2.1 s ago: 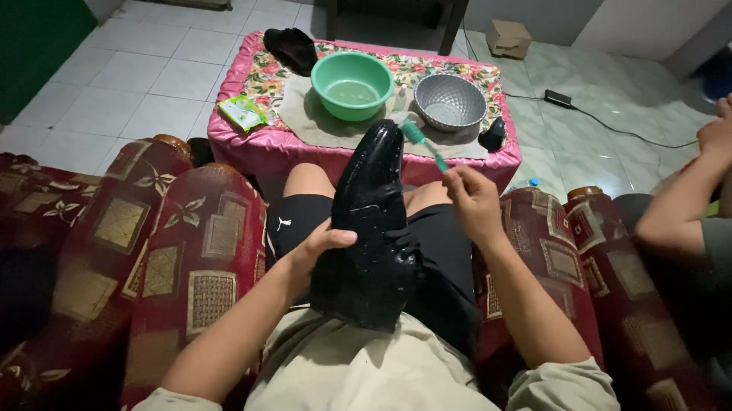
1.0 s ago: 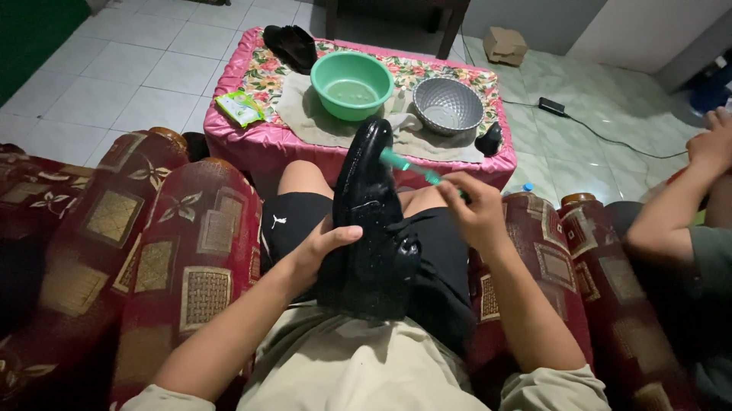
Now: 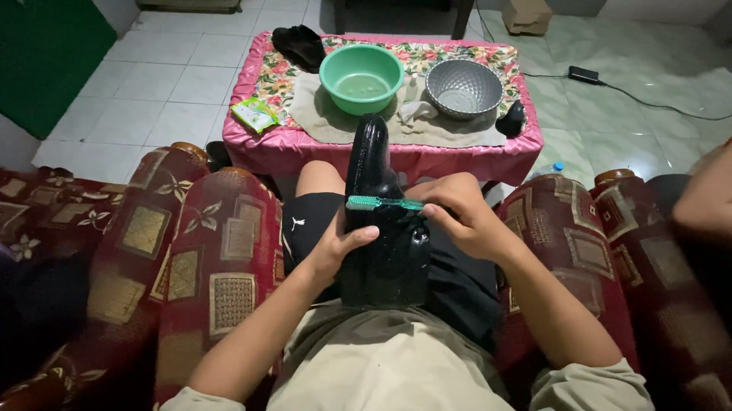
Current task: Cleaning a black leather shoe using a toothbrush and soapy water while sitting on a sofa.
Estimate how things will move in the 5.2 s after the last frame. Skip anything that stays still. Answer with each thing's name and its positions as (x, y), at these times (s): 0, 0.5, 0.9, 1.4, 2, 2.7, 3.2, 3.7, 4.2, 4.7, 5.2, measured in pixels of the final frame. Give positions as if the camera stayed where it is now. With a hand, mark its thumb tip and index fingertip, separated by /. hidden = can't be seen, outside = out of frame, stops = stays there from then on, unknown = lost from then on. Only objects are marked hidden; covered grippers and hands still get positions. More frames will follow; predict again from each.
green toothbrush: (395, 204) (391, 207) (389, 211) (389, 211) (429, 158) (409, 205) (436, 169) (425, 171) (417, 164) (411, 170) (655, 258)
left hand: (383, 230)/(373, 188) (384, 234)/(370, 183) (383, 233)/(361, 175) (386, 236)/(368, 178) (390, 240)/(372, 174) (383, 241)/(378, 183) (365, 239)/(375, 197) (366, 246)/(394, 225) (355, 235)/(382, 221) (336, 210)/(368, 203) (347, 212)/(384, 199)
right hand: (414, 201)/(402, 206) (417, 208)/(406, 207) (421, 210)/(405, 210) (418, 210)/(406, 210) (454, 175)/(447, 171) (428, 199)/(423, 194) (451, 176)/(441, 170) (445, 170)/(435, 164) (443, 175)/(433, 169) (436, 178)/(423, 172) (545, 240)/(541, 274)

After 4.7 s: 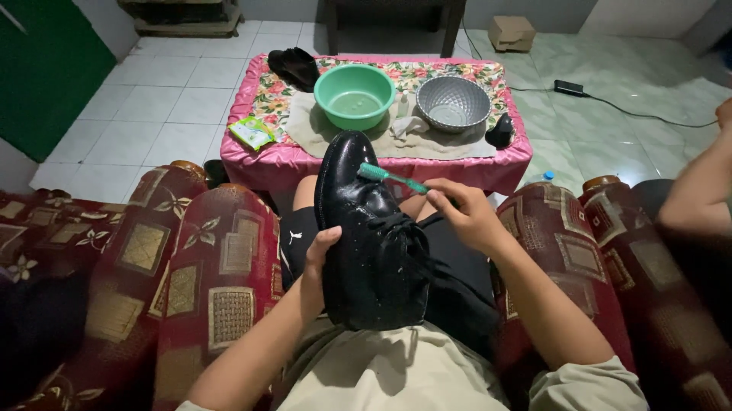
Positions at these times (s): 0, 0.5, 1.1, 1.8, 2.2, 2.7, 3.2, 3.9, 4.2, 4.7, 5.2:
black leather lace-up shoe: (366, 232) (365, 228) (375, 231) (368, 227) (367, 224) (377, 229) (381, 233) (378, 226) (376, 228) (373, 222) (369, 220)
green toothbrush: (406, 183) (636, 257) hidden hidden (684, 276) (416, 191) (403, 211) (408, 217) (405, 203) (399, 223) (401, 218)
left hand: (334, 222)/(365, 215) (345, 224)/(381, 211) (358, 236)/(381, 220) (348, 233)/(375, 220) (347, 233)/(376, 218) (373, 241)/(382, 214) (379, 243)/(383, 212) (354, 238)/(372, 221) (349, 224)/(382, 221) (338, 215)/(372, 204) (330, 210)/(366, 206)
right hand: (430, 190)/(418, 185) (534, 244)/(533, 278) (692, 362)/(686, 349) (678, 340)/(679, 321) (670, 328)/(643, 300) (443, 188)/(436, 185) (422, 197)/(420, 194) (426, 206)/(422, 201) (432, 200)/(426, 192) (419, 214)/(416, 206) (416, 214)/(415, 204)

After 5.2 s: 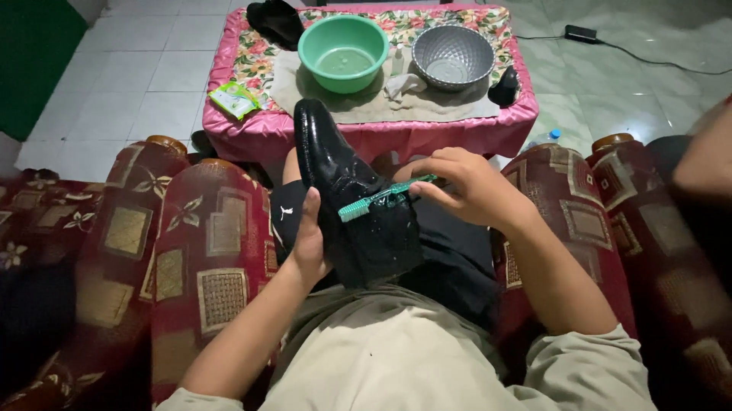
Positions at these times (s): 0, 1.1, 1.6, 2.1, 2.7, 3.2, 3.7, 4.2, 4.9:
black leather lace-up shoe: (356, 196) (350, 195) (343, 189) (326, 183) (318, 181) (328, 182) (326, 185) (330, 189) (254, 175)
green toothbrush: (389, 194) (385, 161) (401, 183) (404, 164) (387, 183) (362, 198) (370, 229) (368, 226) (370, 205)
left hand: (312, 188)/(352, 181) (307, 184)/(325, 184) (295, 180)/(338, 176) (274, 176)/(311, 166) (267, 160)/(291, 150) (285, 158)/(296, 154) (283, 146)/(297, 154) (285, 165)/(288, 152) (217, 171)/(227, 169)
right hand: (405, 190)/(404, 178) (409, 165)/(408, 160) (424, 179)/(422, 170) (429, 170)/(429, 162) (408, 184)/(409, 173) (383, 197)/(384, 181) (388, 207)/(387, 197) (386, 206)/(389, 198) (401, 202)/(389, 197)

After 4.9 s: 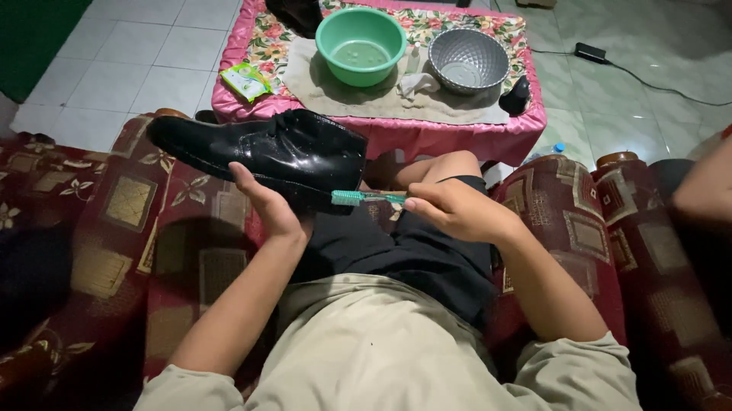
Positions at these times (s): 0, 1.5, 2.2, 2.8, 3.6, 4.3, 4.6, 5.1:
black leather lace-up shoe: (272, 156) (268, 156) (264, 156) (280, 159) (282, 154) (317, 171) (336, 186) (391, 226)
green toothbrush: (381, 199) (382, 207) (389, 208) (388, 207) (377, 208) (369, 209) (370, 204) (412, 143)
left hand: (240, 147)/(244, 148) (257, 163)/(234, 170) (263, 171)/(235, 176) (296, 180)/(251, 177) (314, 182)/(256, 162) (299, 173)/(279, 166) (324, 177)/(309, 180) (381, 209)/(370, 180)
right hand: (413, 198)/(400, 192) (398, 209)/(410, 220) (399, 214)/(413, 224) (398, 214)/(394, 222) (387, 218)/(413, 230) (390, 221)/(414, 245) (389, 216)/(407, 239) (414, 162)/(430, 186)

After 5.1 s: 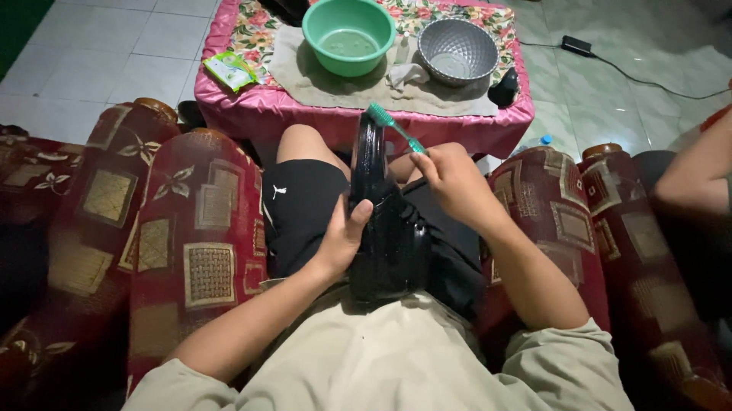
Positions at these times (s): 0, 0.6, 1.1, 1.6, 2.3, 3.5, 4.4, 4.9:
black leather lace-up shoe: (381, 217) (368, 195) (347, 178) (345, 124) (334, 93) (314, 76) (318, 77) (319, 73)
green toothbrush: (401, 132) (391, 157) (388, 173) (378, 83) (368, 45) (326, 91) (336, 82) (334, 84)
left hand: (370, 200)/(358, 171) (339, 186)/(360, 176) (314, 144)/(365, 153) (321, 97)/(344, 112) (311, 69)/(333, 82) (291, 60)/(298, 68) (299, 50)/(298, 74) (299, 39)/(310, 67)
right hand: (403, 151)/(419, 176) (403, 177)/(422, 192) (404, 180)/(414, 188) (391, 94)/(391, 86) (380, 38)/(379, 48) (344, 119)/(339, 92) (353, 106)/(348, 87) (354, 111)/(347, 91)

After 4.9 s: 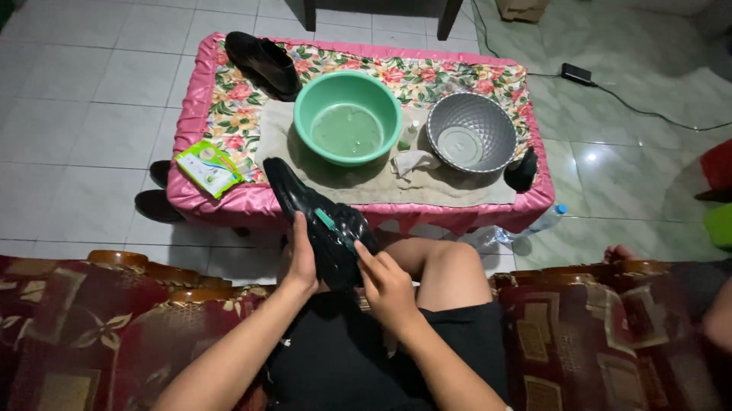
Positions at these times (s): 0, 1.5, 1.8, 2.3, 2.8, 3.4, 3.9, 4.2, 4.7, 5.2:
black leather lace-up shoe: (321, 225) (297, 213) (304, 215) (298, 211) (287, 203) (333, 219) (308, 211) (303, 207) stops
green toothbrush: (340, 234) (354, 236) (333, 240) (344, 237) (363, 228) (411, 224) (388, 220) (370, 225) (377, 214) (357, 128)
left hand: (296, 199)/(308, 206) (265, 181)/(283, 181) (277, 184)/(280, 190) (267, 182)/(278, 185) (255, 190)/(282, 181) (356, 241)/(358, 261) (358, 234)/(328, 247) (353, 226)/(326, 236) (349, 225)/(323, 227) (339, 227)/(320, 225)
right hand: (365, 265)/(357, 246) (370, 257)/(366, 243) (354, 260)/(351, 246) (364, 257)/(360, 243) (373, 251)/(376, 233) (388, 244)/(391, 251) (401, 239)/(396, 228) (381, 241)/(381, 234) (386, 234)/(386, 227) (373, 152)/(366, 127)

